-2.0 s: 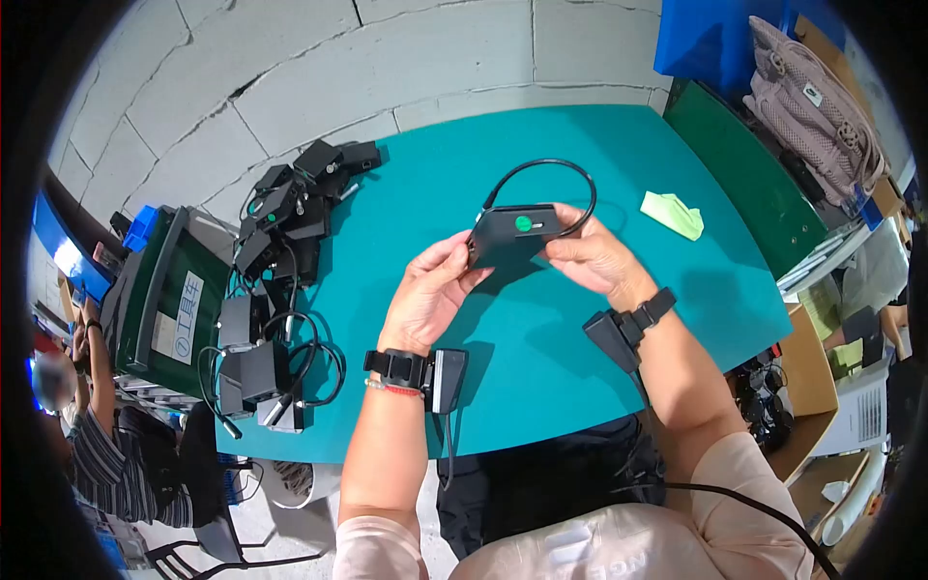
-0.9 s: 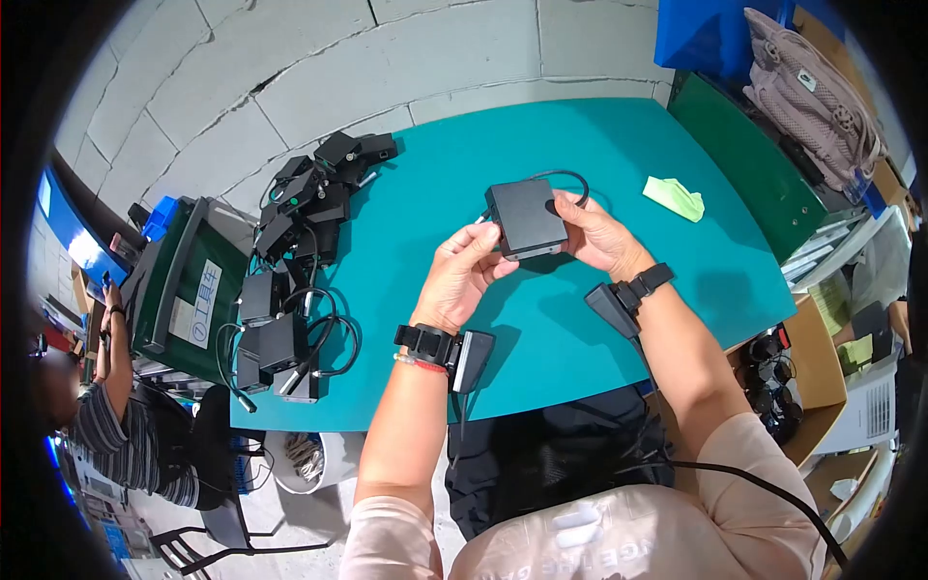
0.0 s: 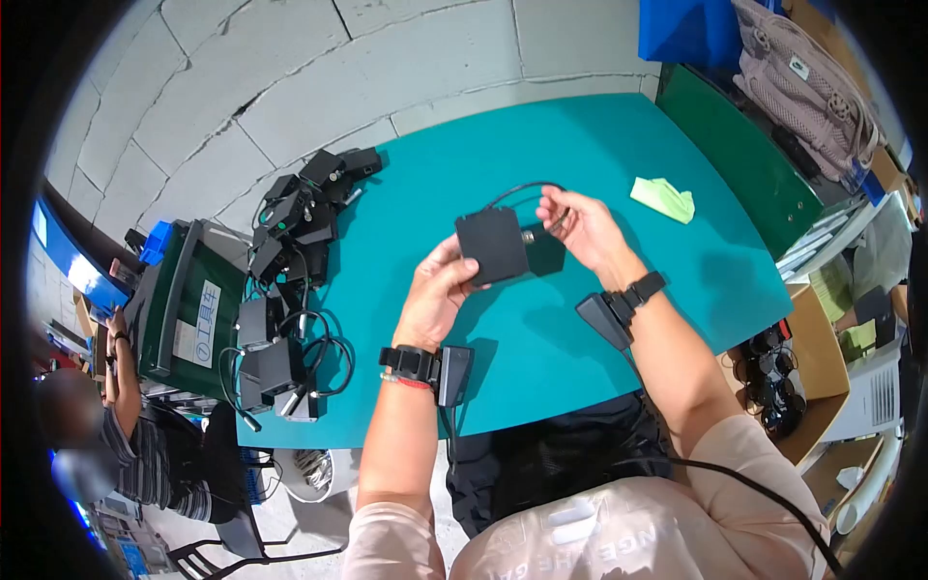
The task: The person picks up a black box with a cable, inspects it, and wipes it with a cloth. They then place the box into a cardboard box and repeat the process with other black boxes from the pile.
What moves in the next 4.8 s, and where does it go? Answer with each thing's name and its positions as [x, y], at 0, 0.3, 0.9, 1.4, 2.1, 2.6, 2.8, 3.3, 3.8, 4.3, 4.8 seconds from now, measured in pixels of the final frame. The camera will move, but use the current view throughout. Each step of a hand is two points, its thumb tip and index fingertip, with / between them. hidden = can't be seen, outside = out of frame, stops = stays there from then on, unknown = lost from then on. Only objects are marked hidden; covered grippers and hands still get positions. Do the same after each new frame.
black box with cable: [492, 245] [497, 265] [500, 265] [503, 270] [505, 265] [497, 263] [399, 250] [335, 290] [343, 288] stops
left hand: [472, 261]/[476, 236] [478, 278]/[483, 243] [481, 269]/[486, 243] [486, 278]/[484, 247] [479, 269]/[466, 234] [468, 267]/[461, 255] [377, 258]/[376, 252] [318, 292]/[301, 286] [381, 250]/[356, 240] [508, 233]/[518, 235] [507, 233]/[520, 234]
right hand: [558, 193]/[544, 191] [556, 205]/[541, 191] [561, 204]/[543, 189] [577, 212]/[562, 197] [556, 216]/[533, 208] [549, 198]/[519, 190] [546, 200]/[523, 199] [542, 204]/[518, 205] [538, 208]/[520, 208] [522, 242]/[514, 241] [521, 245]/[515, 236]

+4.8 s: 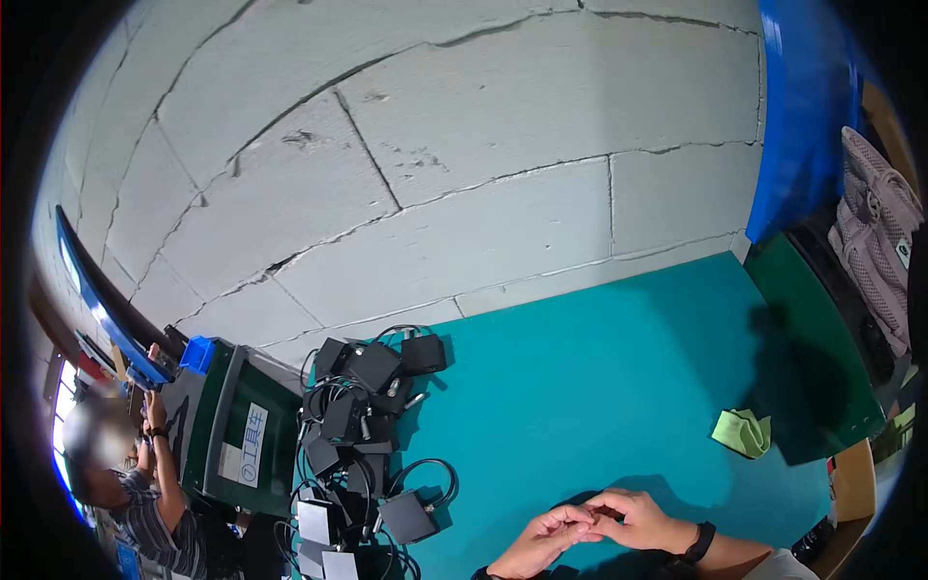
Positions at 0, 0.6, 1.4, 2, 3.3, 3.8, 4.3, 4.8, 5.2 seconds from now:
black box with cable: [342, 416] [342, 416] [342, 416] [342, 416] outside outside outside outside outside
light green cloth: [742, 432] [742, 432] [645, 395] stops
left hand: [581, 525]/[593, 522] [581, 526]/[594, 522] [572, 515]/[585, 508] [444, 473]/[460, 466] outside outside unknown
right hand: [592, 523]/[588, 509] [595, 523]/[587, 513] [649, 464]/[661, 433] [638, 471]/[628, 450] outside unknown

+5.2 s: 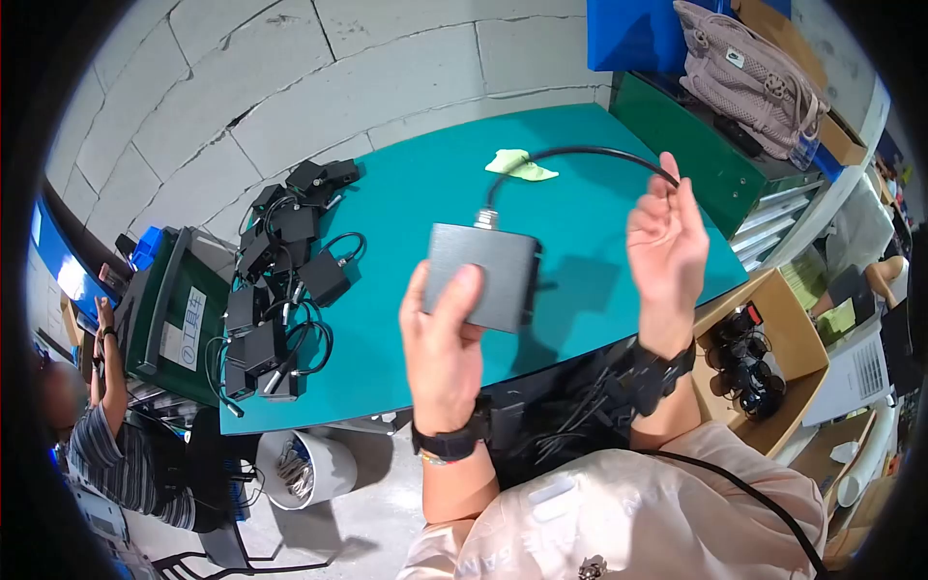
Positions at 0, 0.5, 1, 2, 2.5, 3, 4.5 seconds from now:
black box with cable: [481, 277] [498, 250] [479, 224] [610, 289] [804, 304] [690, 367] [663, 378]
left hand: [462, 272]/[462, 250] [449, 256]/[475, 243] [451, 253]/[463, 225] [569, 292]/[560, 267] [512, 282]/[515, 280] [467, 286]/[477, 284] [456, 290]/[466, 286]
right hand: [691, 185]/[666, 160] [672, 190]/[667, 169] [548, 274]/[565, 187] [597, 287]/[590, 261] [813, 311]/[810, 312] [695, 363]/[693, 368] [682, 391]/[690, 388]

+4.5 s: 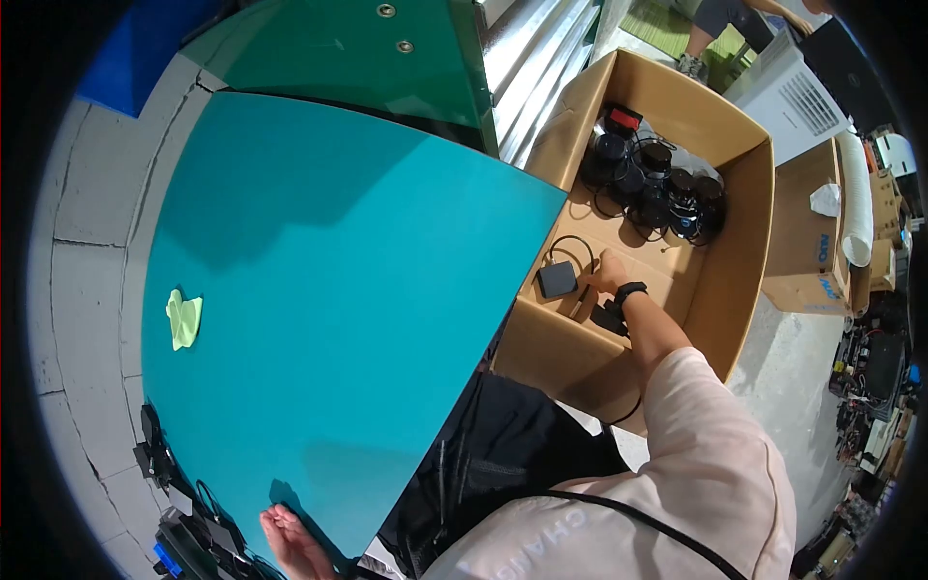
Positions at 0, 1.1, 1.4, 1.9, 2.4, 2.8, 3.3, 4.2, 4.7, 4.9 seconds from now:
black box with cable: [144, 464] [144, 464] [144, 464] [144, 464] [143, 463] [144, 469] outside [192, 526] [183, 487] [206, 496]
left hand: [262, 525]/[263, 508] [266, 528]/[266, 510] [266, 528]/[269, 519] [130, 503]/[133, 496] [141, 464]/[147, 482] [143, 468]/[140, 481] outside [210, 556]/[168, 527] [185, 508]/[174, 477] [191, 520]/[177, 484]
right hand: [590, 282]/[599, 267] [566, 309]/[559, 278] [542, 279]/[536, 268] [562, 191]/[539, 159] [311, 509]/[258, 467] [313, 500]/[262, 466] [265, 578]/[190, 532] [206, 526]/[183, 497] [167, 482]/[171, 466] [145, 448]/[168, 454]

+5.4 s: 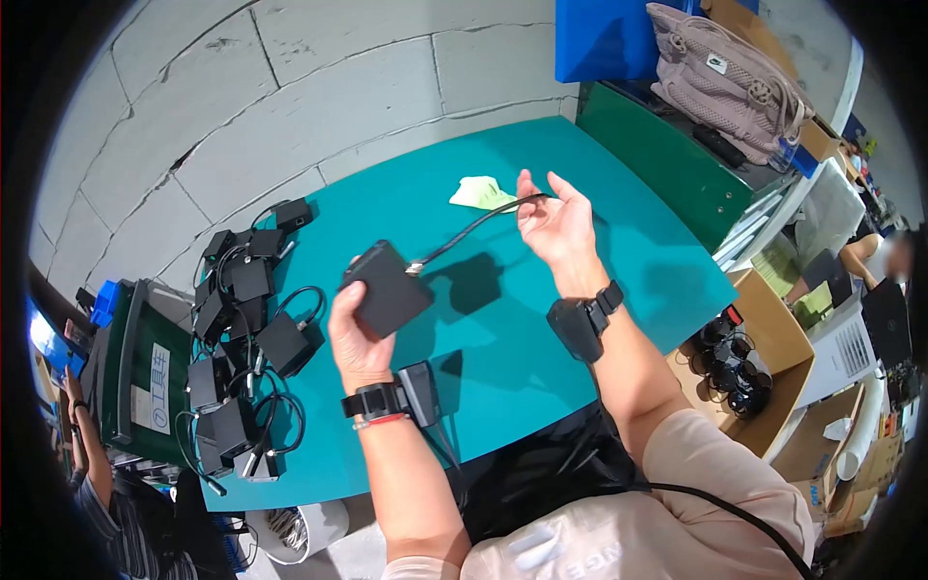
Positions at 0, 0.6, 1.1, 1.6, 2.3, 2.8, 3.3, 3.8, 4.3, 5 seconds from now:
black box with cable: [386, 289] [443, 274] [406, 273] [421, 275] [439, 292] [446, 287] [456, 283] [787, 276] [696, 412] [662, 410]
left hand: [356, 286]/[360, 257] [416, 270]/[429, 264] [393, 267]/[393, 265] [415, 269]/[411, 266] [432, 282]/[417, 266] [433, 286]/[412, 266] [434, 288]/[422, 255] [393, 279]/[397, 268] [372, 280]/[385, 281] [371, 286]/[390, 285]
right hand: [542, 174]/[525, 171] [520, 183]/[512, 177] [463, 231]/[439, 245] [444, 253]/[440, 260] [456, 257]/[446, 263] [468, 271]/[458, 246] [490, 289]/[459, 230] [796, 299]/[808, 267] [703, 415]/[703, 392] [664, 396]/[665, 394]

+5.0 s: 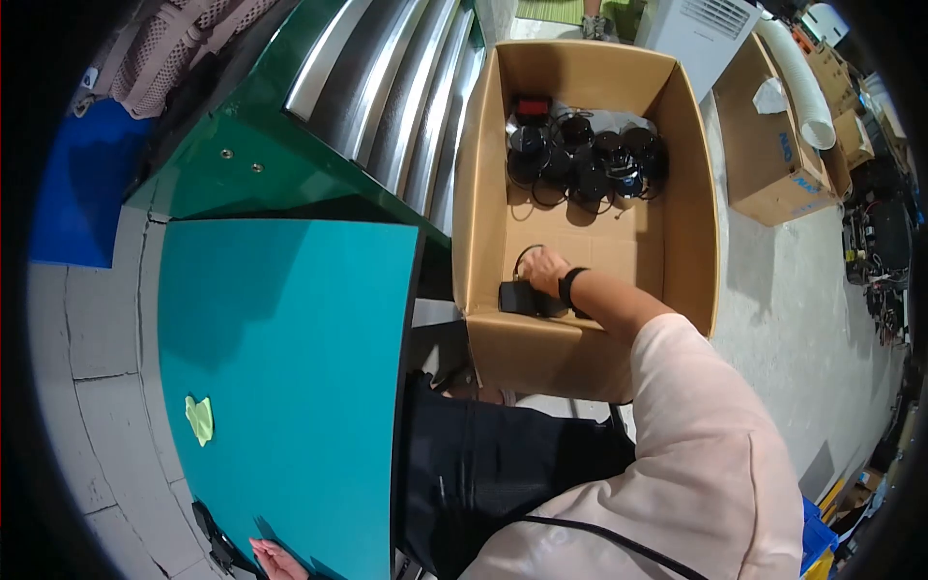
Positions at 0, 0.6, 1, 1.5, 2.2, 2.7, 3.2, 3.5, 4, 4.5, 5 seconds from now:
black box with cable: outside outside outside outside outside outside outside outside outside [248, 553] [237, 562]
left hand: [255, 551]/[256, 546] [253, 551]/[254, 545] [257, 552]/[256, 546] [256, 551]/[257, 547] [259, 552]/[252, 535] outside/[246, 575] outside outside outside [248, 566]/[240, 550] [254, 570]/[234, 556]
right hand: [538, 279]/[537, 272] [556, 307]/[543, 284] [548, 300]/[541, 273] [562, 295]/[557, 280] [560, 289]/[544, 285] [474, 216]/[465, 204] outside/[223, 579] [235, 534]/[243, 532] [247, 547]/[261, 536] [210, 493]/[204, 472] [208, 481]/[198, 461]

